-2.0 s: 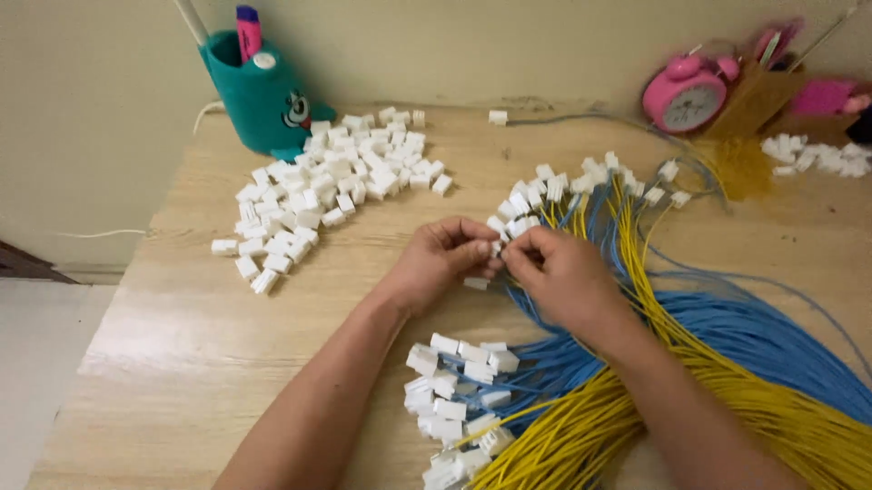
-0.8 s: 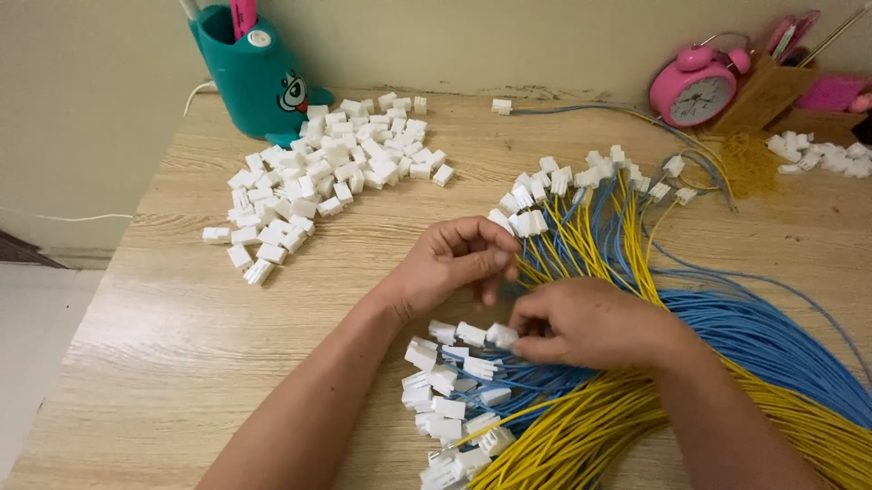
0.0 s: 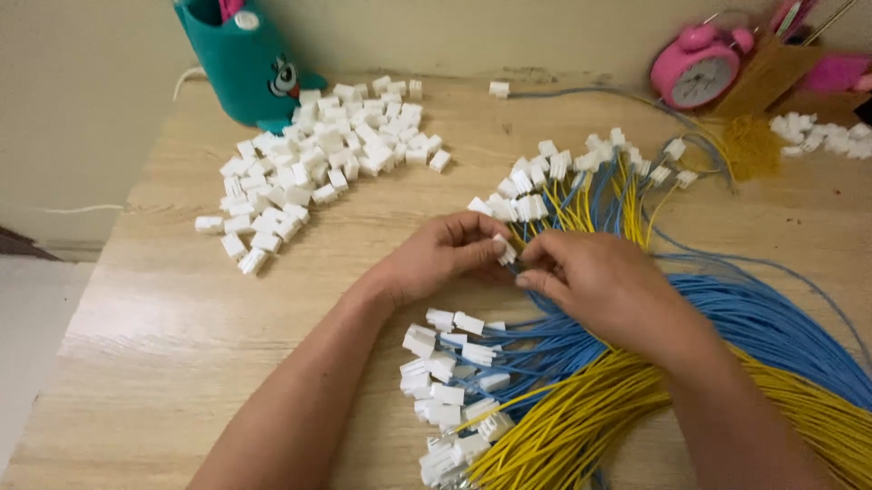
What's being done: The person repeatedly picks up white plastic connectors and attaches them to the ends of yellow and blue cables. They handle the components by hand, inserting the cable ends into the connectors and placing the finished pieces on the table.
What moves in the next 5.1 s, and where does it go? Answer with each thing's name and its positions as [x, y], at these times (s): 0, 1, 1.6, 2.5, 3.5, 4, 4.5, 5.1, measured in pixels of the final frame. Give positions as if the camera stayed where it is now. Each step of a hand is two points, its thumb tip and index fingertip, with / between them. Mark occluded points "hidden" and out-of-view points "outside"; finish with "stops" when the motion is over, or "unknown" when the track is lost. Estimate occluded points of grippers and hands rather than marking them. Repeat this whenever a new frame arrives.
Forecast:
white connector on blue cable: [504, 249] [500, 245] [495, 240] [495, 242] [496, 237] [504, 229] hidden hidden
white connector on blue cable: [469, 323] [469, 323] [469, 323] [469, 323] [469, 323] [469, 323] [510, 269] [505, 250]
yellow cable: hidden [612, 347] [616, 343] [655, 346] hidden hidden hidden hidden
left hand: [502, 244]/[508, 236] [493, 236]/[503, 229] [485, 235]/[494, 228] [486, 234]/[494, 229] [494, 231]/[500, 225] [494, 232]/[501, 224] [483, 207]/[507, 225] [498, 243]/[507, 239]
right hand: [525, 278]/[530, 274] [535, 245]/[537, 257] [539, 237]/[537, 251] [518, 246]/[521, 257] [530, 325]/[536, 328] [519, 325]/[540, 324] [532, 300]/[541, 297] [525, 407]/[524, 404]

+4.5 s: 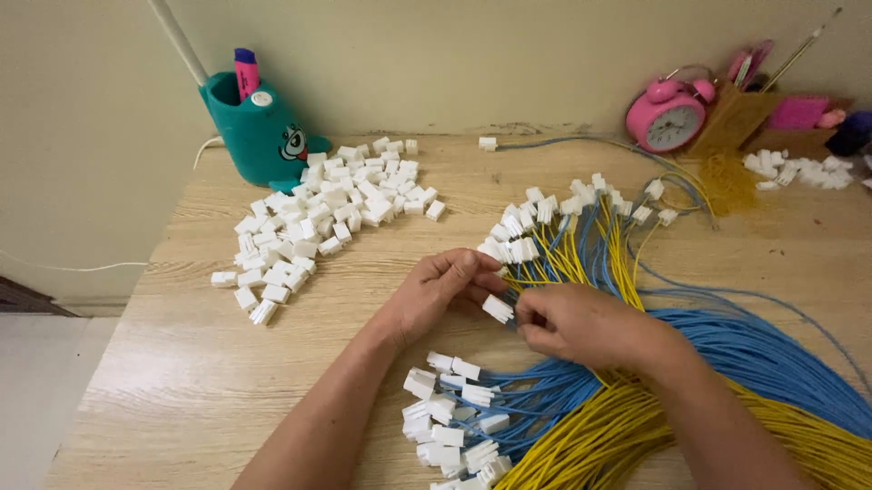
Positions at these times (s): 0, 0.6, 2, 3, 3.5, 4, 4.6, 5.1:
white connector on blue cable: [497, 309] [493, 291] stops
yellow cable: hidden hidden [677, 379] [663, 378] [664, 379] [659, 376] stops
left hand: [473, 252]/[498, 266] [491, 284]/[500, 280] [488, 284]/[495, 276] [484, 275]/[490, 272] stops
right hand: [526, 337]/[535, 334] [521, 442]/[521, 440] [545, 319]/[523, 314] [524, 293]/[519, 291] [530, 296]/[531, 309] [530, 299]/[529, 308] [528, 296]/[530, 311] [527, 295]/[538, 318]

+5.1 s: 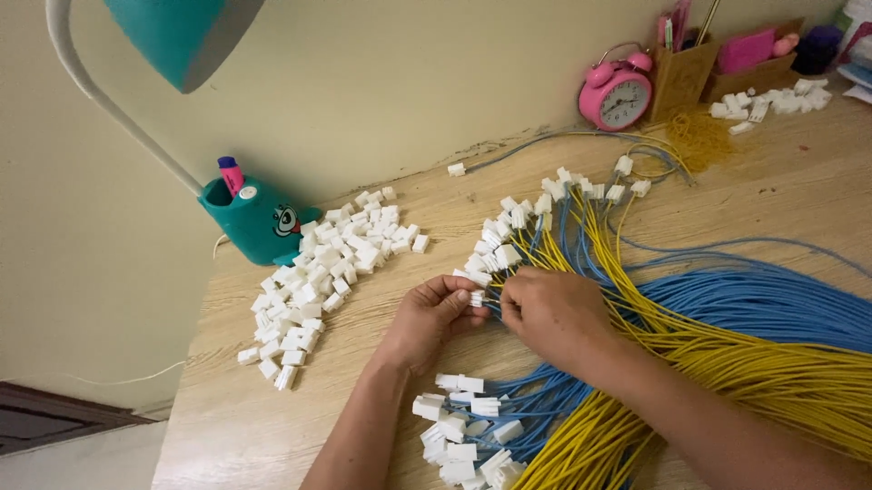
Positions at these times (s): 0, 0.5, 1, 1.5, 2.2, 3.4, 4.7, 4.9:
white connector on blue cable: [447, 381] [447, 381] [447, 381] [447, 381] [447, 381] [478, 301] stops
white connector on blue cable: [470, 384] [470, 384] [470, 384] [470, 384] [470, 384] hidden [454, 321] [453, 319]
yellow cable: hidden hidden hidden hidden hidden [690, 371] [676, 351] [681, 353]
left hand: [469, 292]/[475, 287] [471, 298]/[475, 290] [471, 295]/[477, 288] [477, 296]/[481, 288] [497, 312]/[494, 295] [476, 301]/[487, 289] [469, 285]/[479, 281] [467, 284]/[478, 281]
right hand: [508, 299]/[523, 318] [508, 300]/[515, 314] [499, 297]/[505, 309] [500, 299]/[502, 309] [500, 385]/[512, 381] [526, 475]/[526, 470] [510, 296]/[509, 305] [517, 291]/[517, 297]

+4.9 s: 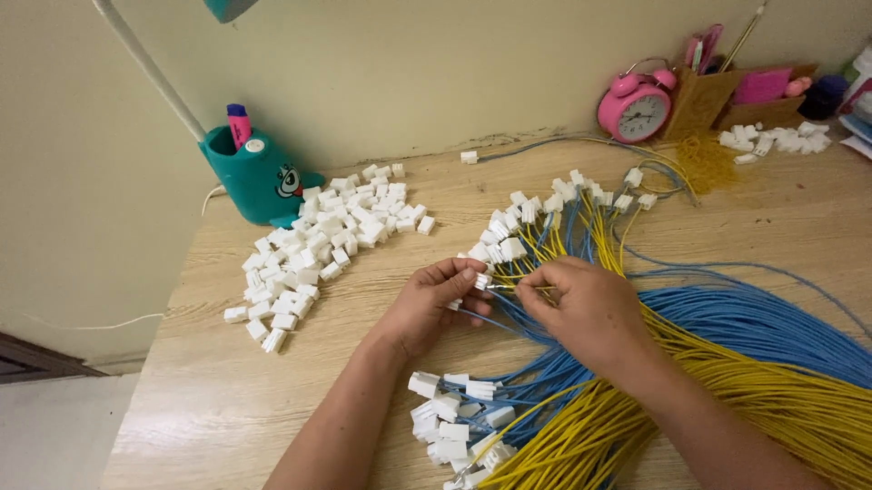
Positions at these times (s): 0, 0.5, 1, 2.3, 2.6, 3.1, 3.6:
white connector on blue cable: [454, 304] [453, 303] [455, 305] [460, 309] [455, 302] [455, 312] [461, 276]
yellow cable: [681, 359] [680, 358] [678, 359] [657, 353] [662, 353] hidden hidden
right hand: [527, 282]/[525, 289] [525, 286]/[525, 296] [508, 293]/[514, 304] [503, 286]/[507, 299] [501, 291]/[497, 280] [507, 321]/[505, 321] [491, 398]/[493, 401]

